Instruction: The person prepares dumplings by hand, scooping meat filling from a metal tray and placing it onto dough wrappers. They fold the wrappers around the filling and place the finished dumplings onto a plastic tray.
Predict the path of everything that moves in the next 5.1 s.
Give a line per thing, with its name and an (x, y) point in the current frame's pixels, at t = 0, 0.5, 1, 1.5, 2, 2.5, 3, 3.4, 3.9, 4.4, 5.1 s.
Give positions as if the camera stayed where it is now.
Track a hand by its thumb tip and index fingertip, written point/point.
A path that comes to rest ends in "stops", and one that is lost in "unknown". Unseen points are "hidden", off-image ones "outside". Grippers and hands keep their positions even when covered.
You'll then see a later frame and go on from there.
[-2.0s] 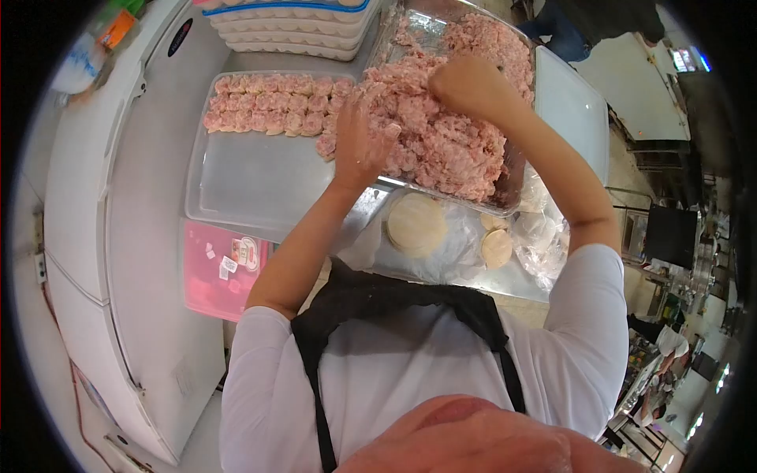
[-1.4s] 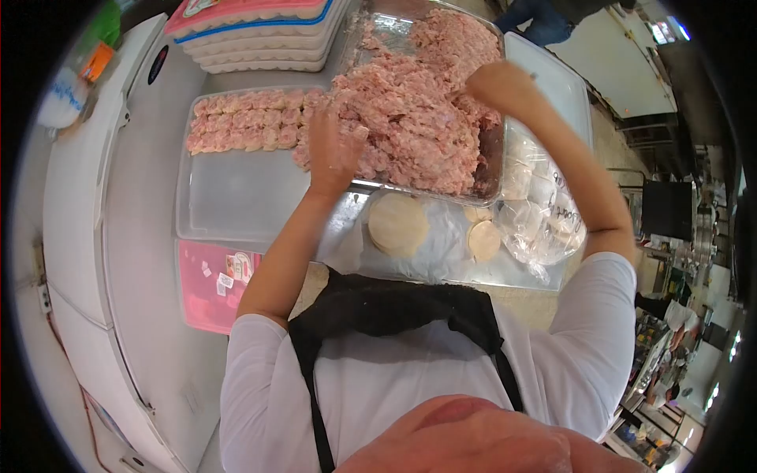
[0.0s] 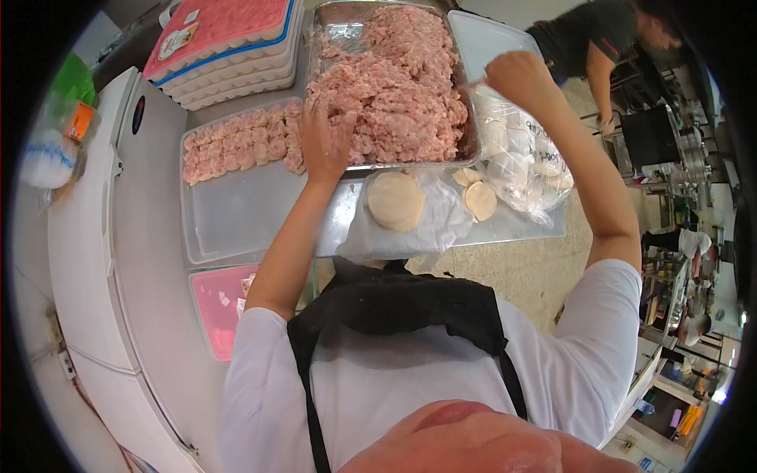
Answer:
flat metal filling spreader: (475, 83) (451, 93) (459, 42) (476, 84) (429, 65) (454, 6) (433, 33) (419, 89) (441, 16) (410, 47) (448, 124)
right hand: (494, 75)/(502, 76) (464, 93)/(468, 94) (462, 43)/(475, 36) (488, 77)/(501, 73) (440, 58)/(442, 57) outside (440, 29)/(444, 28) (434, 90)/(434, 87) (441, 11)/(448, 8) (411, 49)/(410, 46) (461, 126)/(460, 124)

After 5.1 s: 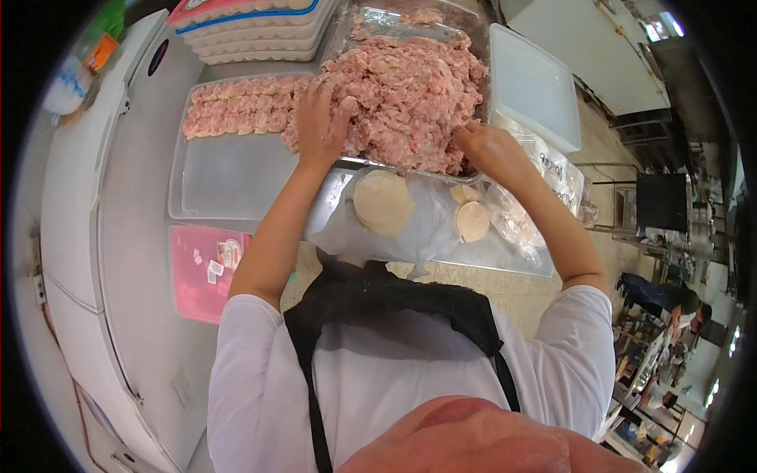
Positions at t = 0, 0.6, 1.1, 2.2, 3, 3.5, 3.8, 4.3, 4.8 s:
flat metal filling spreader: (457, 137) (444, 77) (476, 146) (378, 123) (410, 97) (461, 132) (423, 127) (477, 125) (511, 76)
left hand: (352, 103)/(336, 80) (356, 101)/(340, 79) (341, 102)/(335, 77) (337, 100)/(315, 76) (317, 95)/(307, 74) (322, 96)/(311, 76) (332, 97)/(329, 78) (340, 100)/(336, 85) (351, 98)/(341, 81)
right hand: (470, 142)/(469, 140) (455, 83)/(461, 86) (483, 150)/(484, 151) (390, 124)/(396, 116) (436, 93)/(432, 83) (489, 133)/(494, 129) (445, 132)/(446, 126) (497, 135)/(498, 130) (526, 93)/(532, 91)

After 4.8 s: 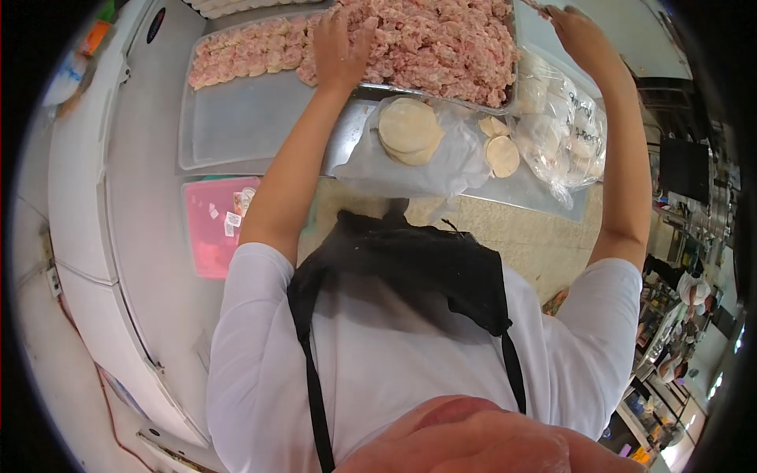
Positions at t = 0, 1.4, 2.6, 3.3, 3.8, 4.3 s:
flat metal filling spreader: (538, 8) outside hidden (429, 2) outside outside
left hand: (373, 21)/(361, 7) (372, 27)/(347, 8) (365, 25)/(345, 4) (366, 26)/(344, 8) (367, 27)/(350, 6) (370, 24)/(354, 7)
right hand: (555, 24)/(560, 24) outside outside (455, 9)/(453, 1) outside outside

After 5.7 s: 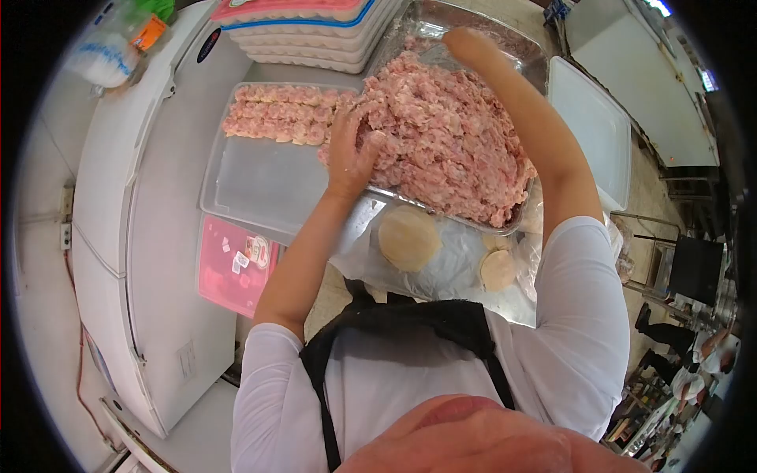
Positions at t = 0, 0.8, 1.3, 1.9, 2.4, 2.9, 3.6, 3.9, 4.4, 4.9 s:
flat metal filling spreader: (438, 41) (432, 70) (460, 70) (529, 66) (520, 89) (537, 155) (556, 199) (543, 94) (548, 147) (538, 132)
right hand: (451, 46)/(453, 45) (451, 71)/(455, 69) (477, 72)/(465, 68) (537, 74)/(539, 76) (530, 85)/(535, 85) (551, 163)/(551, 167) (590, 195)/(595, 200) (565, 96)/(568, 101) (563, 147)/(569, 147) (560, 135)/(564, 139)

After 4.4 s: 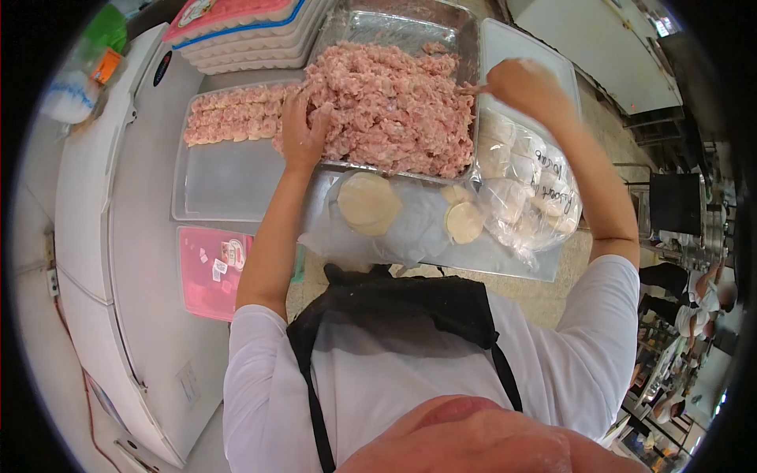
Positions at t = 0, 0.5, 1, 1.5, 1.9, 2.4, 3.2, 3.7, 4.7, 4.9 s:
flat metal filling spreader: (478, 89) (466, 78) (451, 62) (470, 40) (453, 61) (474, 53) (321, 59) (321, 49) (427, 119) (373, 125)
left hand: (330, 108)/(317, 87) (328, 108)/(314, 87) (322, 107)/(313, 87) (325, 109)/(314, 89) (326, 108)/(313, 88) (326, 109)/(312, 88) (294, 103)/(282, 82) (293, 97)/(291, 80) (303, 105)/(316, 77) (248, 103)/(280, 72)
right hand: (493, 85)/(500, 85) (487, 76)/(493, 79) (465, 61)/(468, 57) (477, 31)/(483, 32) (476, 55)/(478, 58) (481, 55)/(484, 55) (345, 53)/(349, 49) (350, 41)/(352, 40) (453, 133)/(460, 136) (408, 147)/(411, 146)

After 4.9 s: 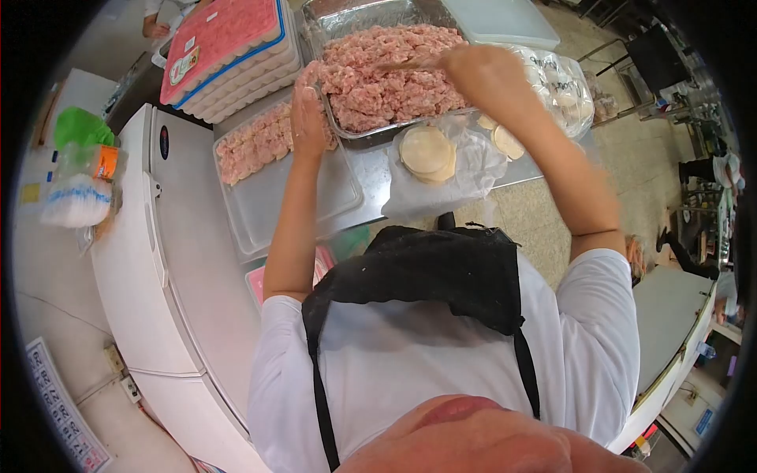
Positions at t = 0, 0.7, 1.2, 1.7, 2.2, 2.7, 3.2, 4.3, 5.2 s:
flat metal filling spreader: (420, 65) (446, 26) (480, 51) (498, 39) (464, 55) (356, 60) (372, 61) (494, 99) (433, 53)
round dough wrapper: (426, 151) (426, 151) (426, 151) (428, 148) (393, 138) (340, 151) (335, 148) (470, 131) (367, 89)
left hand: (302, 89)/(312, 64) (360, 114)/(348, 96) (447, 139)/(437, 123) (434, 148)/(429, 144) (374, 129)/(381, 123) (328, 143)/(328, 135) (312, 140)/(322, 132) (460, 119)/(463, 111) (320, 52)/(353, 43)
right hand: (456, 69)/(456, 69) (453, 27)/(459, 29) (501, 44)/(500, 40) (516, 30)/(527, 28) (478, 43)/(486, 37) (379, 51)/(386, 49) (395, 43)/(407, 36) (507, 97)/(510, 102) (471, 63)/(474, 56)

